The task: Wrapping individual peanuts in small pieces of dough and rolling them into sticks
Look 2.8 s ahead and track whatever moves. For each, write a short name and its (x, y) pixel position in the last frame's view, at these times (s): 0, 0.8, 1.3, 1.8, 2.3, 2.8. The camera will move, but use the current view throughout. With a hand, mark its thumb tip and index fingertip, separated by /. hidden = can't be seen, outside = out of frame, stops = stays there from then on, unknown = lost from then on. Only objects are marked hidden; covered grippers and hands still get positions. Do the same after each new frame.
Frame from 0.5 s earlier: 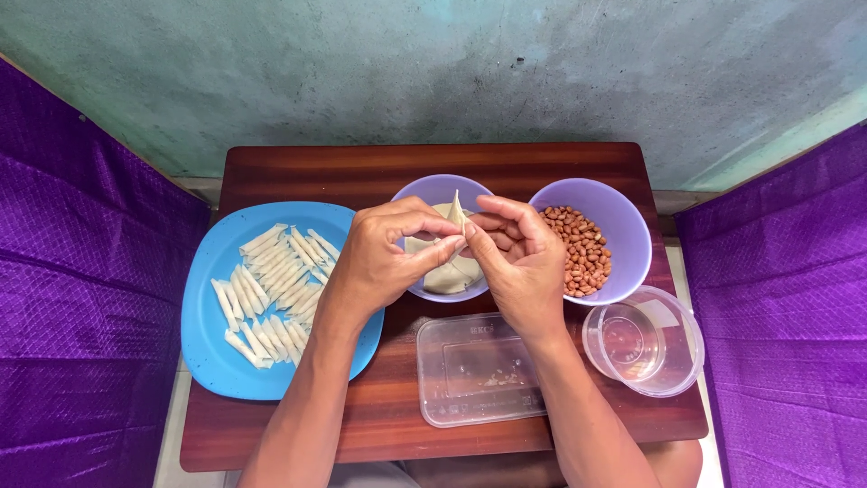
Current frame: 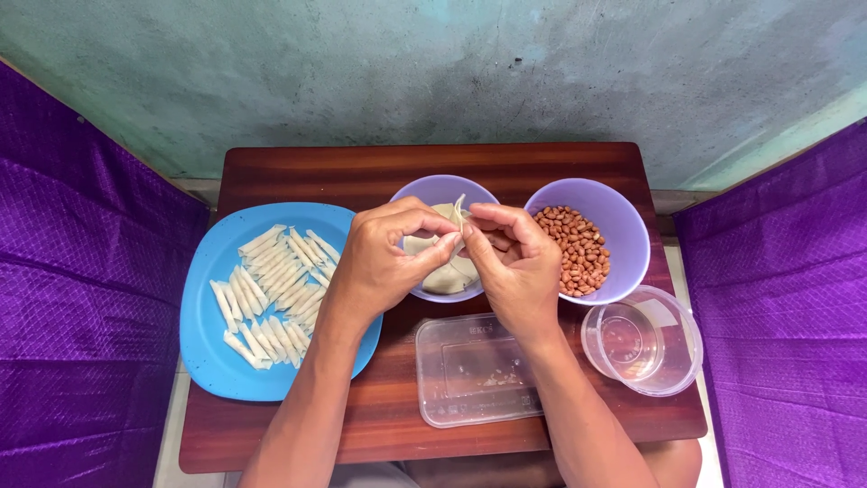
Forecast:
left hand: (457, 239)/(457, 234) (450, 244)/(446, 240) (449, 249)/(444, 242) (449, 244)/(442, 249) stops
right hand: (465, 230)/(474, 206) (463, 236)/(477, 195) (466, 236)/(481, 194) (467, 235)/(484, 194) (469, 235)/(487, 193) (463, 236)/(479, 194)

